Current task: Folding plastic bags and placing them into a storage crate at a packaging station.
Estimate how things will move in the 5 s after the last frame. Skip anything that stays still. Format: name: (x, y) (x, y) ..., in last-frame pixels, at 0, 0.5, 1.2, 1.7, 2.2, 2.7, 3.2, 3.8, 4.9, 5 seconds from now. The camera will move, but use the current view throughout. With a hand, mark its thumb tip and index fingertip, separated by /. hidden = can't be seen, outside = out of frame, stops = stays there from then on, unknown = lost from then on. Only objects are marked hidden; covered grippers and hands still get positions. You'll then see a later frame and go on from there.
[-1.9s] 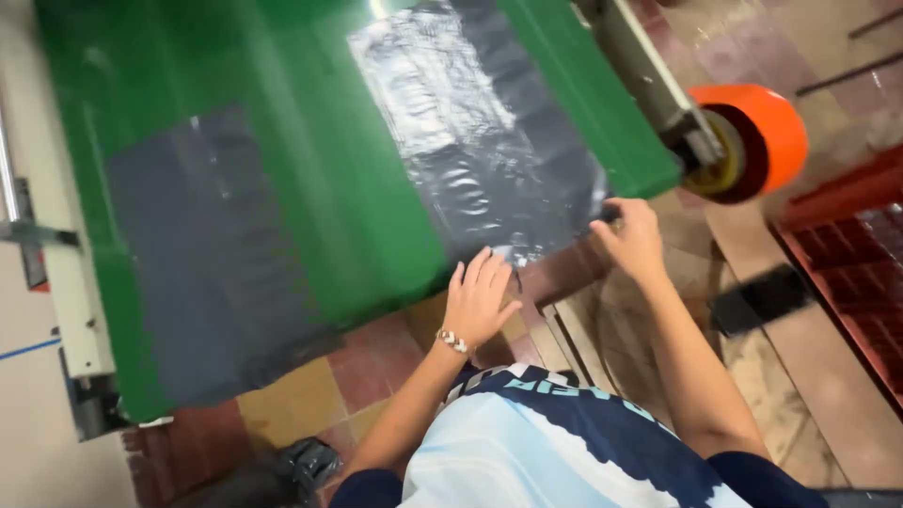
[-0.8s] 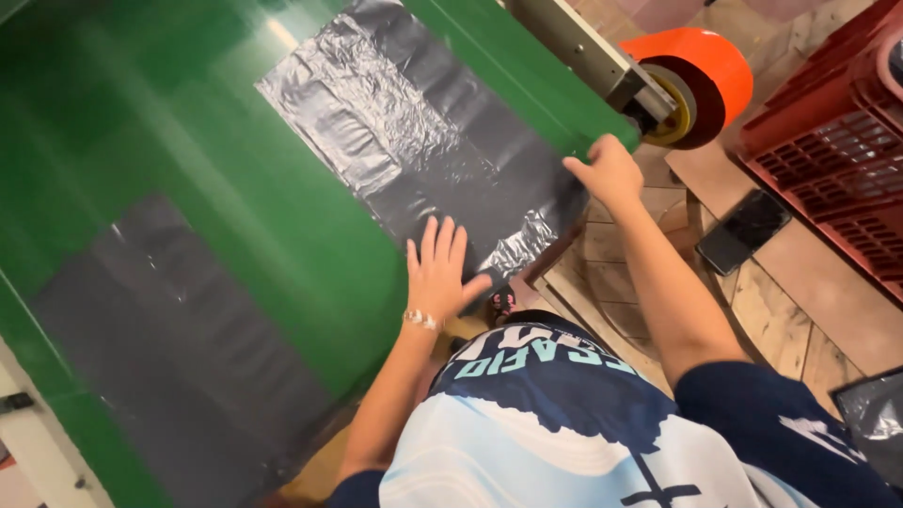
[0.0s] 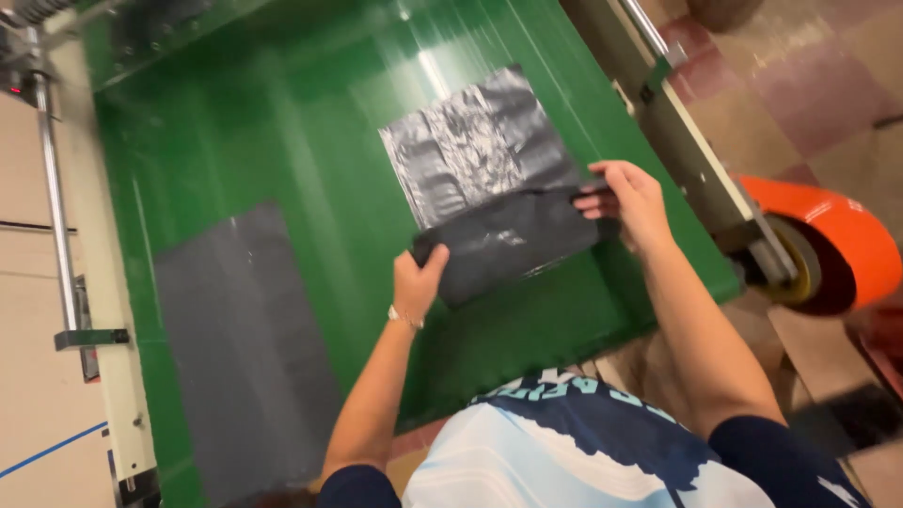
dark gray plastic bag: (491, 198) (490, 163) (488, 172) (488, 186) (486, 196) (499, 218) (517, 218) (498, 214) (500, 228) (500, 228)
dark gray plastic bag: (247, 360) (247, 360) (247, 360) (247, 360) (247, 360) (247, 360) (247, 360) (247, 360) (246, 338) (242, 313)
left hand: (441, 247)/(438, 268) (408, 145)/(400, 152) (391, 162)/(439, 164) (425, 201)/(401, 186) (477, 244)/(441, 203) (509, 259)/(503, 269) (483, 220)/(471, 232) (442, 259)/(431, 251) (123, 500)/(133, 499) (100, 440)/(114, 428)
right hand: (611, 167)/(593, 168) (505, 84)/(518, 67) (515, 117)/(515, 113) (550, 196)/(546, 176) (520, 171)/(528, 129) (499, 289)/(489, 276) (552, 238)/(542, 228) (475, 257)/(457, 226) (326, 445)/(290, 437) (313, 404)/(298, 398)

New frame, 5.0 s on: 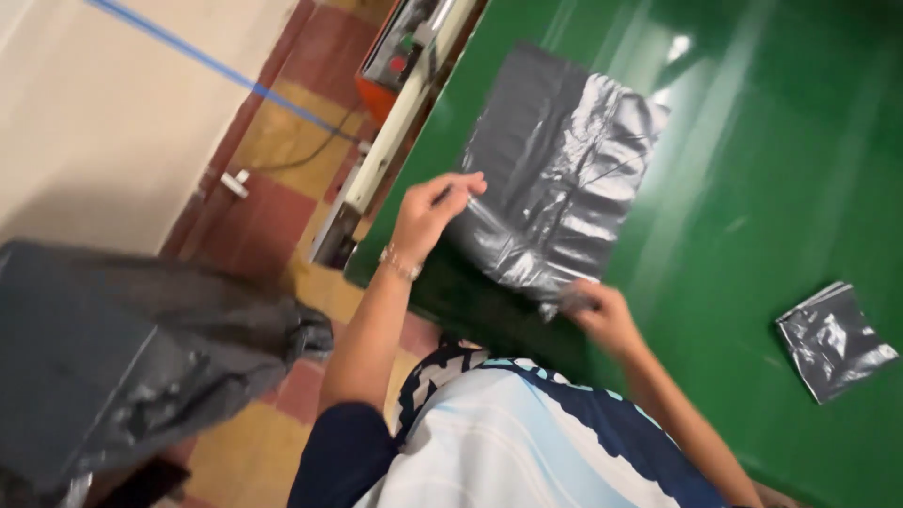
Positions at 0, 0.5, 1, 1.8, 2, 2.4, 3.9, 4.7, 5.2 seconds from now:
dark gray plastic bag: (557, 176) (565, 177) (561, 172) (542, 191) (544, 193) (544, 209) (538, 211) (778, 313) (748, 302)
left hand: (471, 192)/(483, 193) (529, 109)/(529, 89) (530, 106)/(527, 72) (484, 120)/(475, 110) (482, 197)/(488, 164) (491, 241)/(482, 238) (583, 191)/(576, 180) (870, 308)/(832, 295) (825, 305)/(809, 282)
right hand: (563, 314)/(557, 297) (639, 146)/(650, 151) (635, 125)/(662, 109) (593, 233)/(588, 229) (590, 239)/(582, 234) (514, 260)/(514, 214) (577, 248)/(577, 243) (894, 368)/outside (846, 349)/outside

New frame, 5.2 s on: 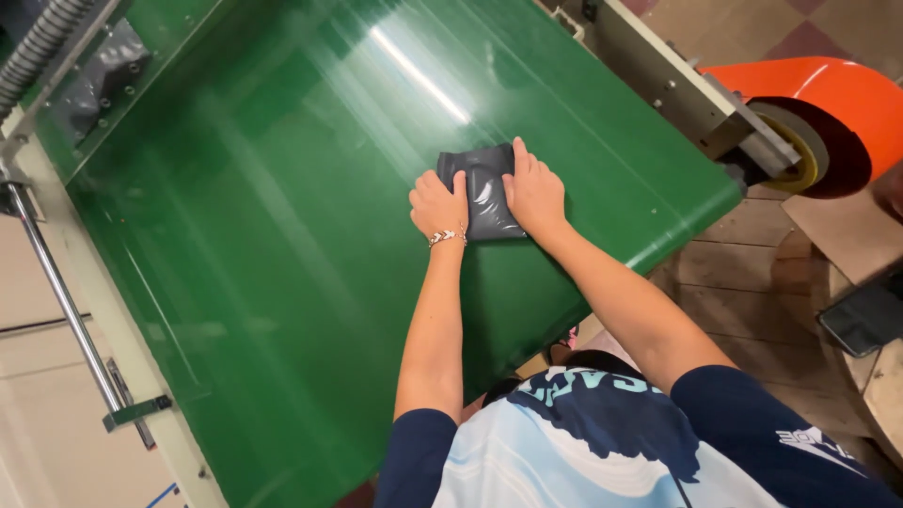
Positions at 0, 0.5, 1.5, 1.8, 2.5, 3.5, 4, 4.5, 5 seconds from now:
dark gray plastic bag: (481, 192) (498, 219) (699, 397) outside outside hidden hidden hidden outside
dark gray plastic bag: hidden hidden hidden hidden hidden hidden (226, 64) (226, 64) (494, 216)
left hand: (462, 176)/(437, 181) (493, 221)/(470, 216) (657, 420)/(652, 428) (702, 433)/(703, 435) (685, 449)/(686, 444) (440, 458)/(440, 446) (420, 445)/(423, 442) (465, 429)/(466, 420) (552, 390)/(550, 344)
right hand: (507, 178)/(518, 140) (495, 231)/(484, 153) (741, 421)/(748, 406) outside outside (483, 343)/(481, 343) (472, 336)/(468, 330) (576, 263)/(583, 244) (630, 238)/(679, 215)

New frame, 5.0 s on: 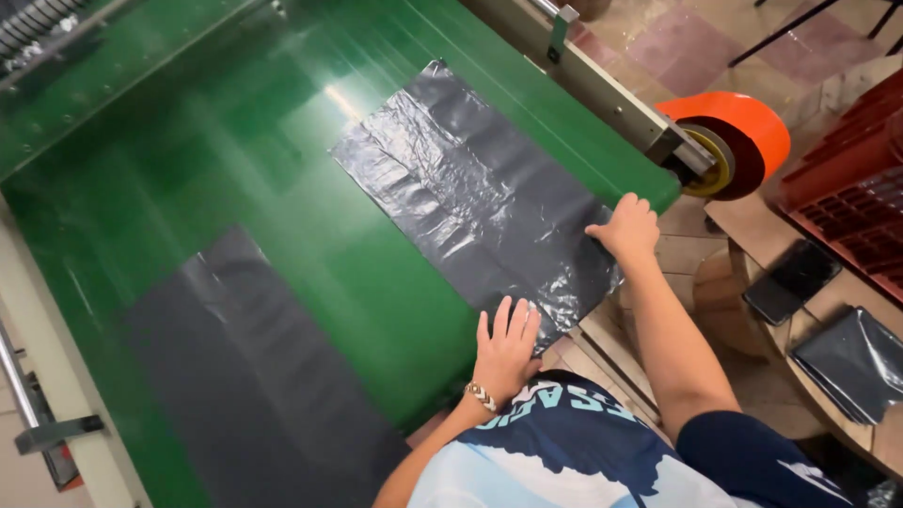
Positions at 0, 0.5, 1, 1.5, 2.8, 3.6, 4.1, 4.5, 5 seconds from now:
dark gray plastic bag: (477, 205) (487, 199) (480, 185) (435, 166) (459, 176) (460, 168) (467, 178) (481, 179) (465, 187)
left hand: (536, 364)/(535, 313) (545, 349)/(540, 302) (507, 258)/(513, 253) (379, 177)/(363, 181) (366, 214)/(374, 219) (478, 194)/(437, 169) (470, 250)/(463, 249) (436, 180)/(447, 198) (441, 226)/(418, 221)
right hand: (589, 231)/(626, 209) (605, 234)/(639, 233) (600, 206)/(589, 214) (444, 73)/(447, 80) (528, 146)/(522, 146) (454, 173)/(447, 137) (482, 245)/(460, 223) (518, 204)/(507, 202) (533, 197)/(533, 190)

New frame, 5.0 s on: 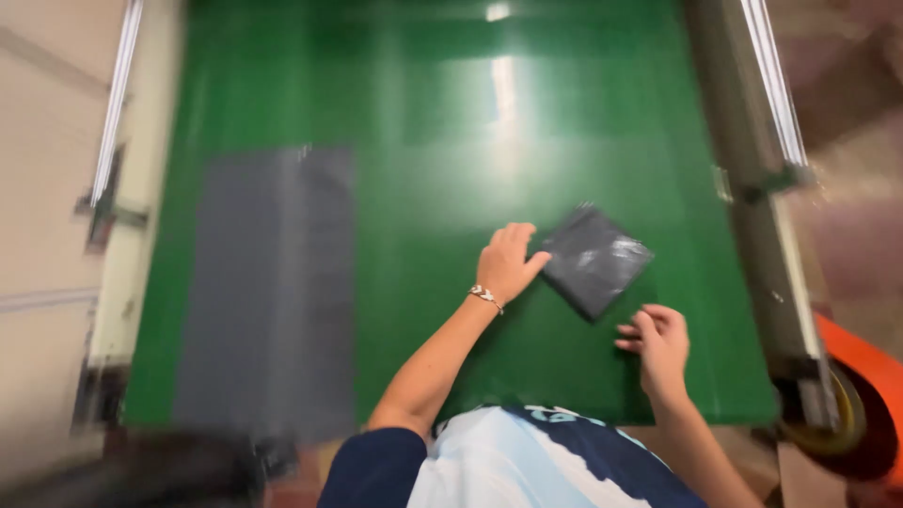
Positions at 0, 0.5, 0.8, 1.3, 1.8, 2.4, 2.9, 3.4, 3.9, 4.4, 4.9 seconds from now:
dark gray plastic bag: (271, 292) (276, 234) (272, 222) (232, 219) (325, 158) (317, 157) (302, 185) (278, 187) (284, 186) (295, 229) (342, 219)
left hand: (546, 257)/(533, 233) (239, 344)/(230, 345) (209, 335)/(207, 335) (145, 285)/(145, 263) (260, 121)/(255, 103) (295, 137)/(291, 125) (214, 147)/(244, 157) (290, 177)/(284, 149) (241, 226)/(229, 182) (285, 249)/(286, 250) (306, 195)/(300, 193)
right hand: (641, 315)/(648, 308) (375, 381)/(333, 349) (351, 375)/(295, 351) (340, 339)/(302, 319) (385, 120)/(396, 116) (381, 110)/(399, 102) (354, 218)/(335, 208) (268, 203)/(273, 166) (337, 198)/(367, 155) (294, 288)/(275, 275) (368, 233)/(368, 236)

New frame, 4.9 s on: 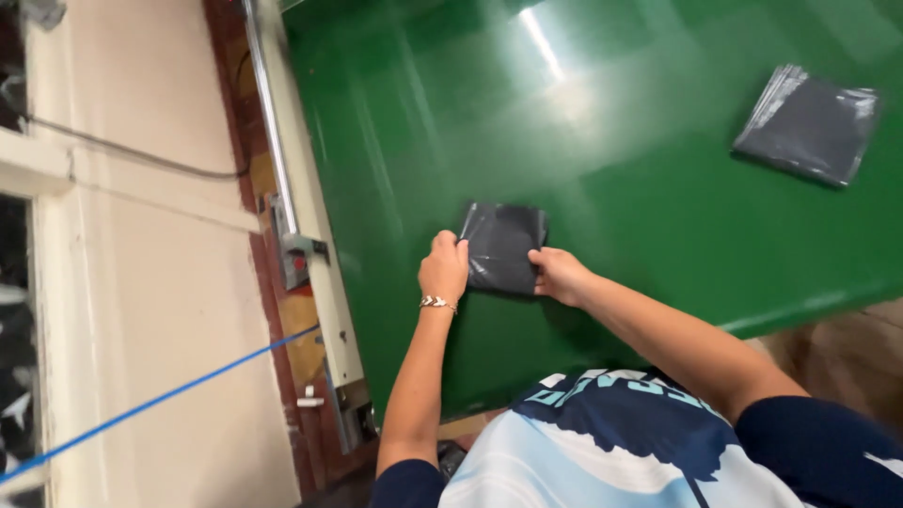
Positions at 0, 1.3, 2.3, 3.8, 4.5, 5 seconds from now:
dark gray plastic bag: (502, 248) (819, 117) outside outside outside outside
left hand: (465, 242)/(455, 245) (774, 98)/(752, 101) outside outside outside outside
right hand: (526, 252)/(524, 255) (871, 122)/(897, 94) outside outside outside outside

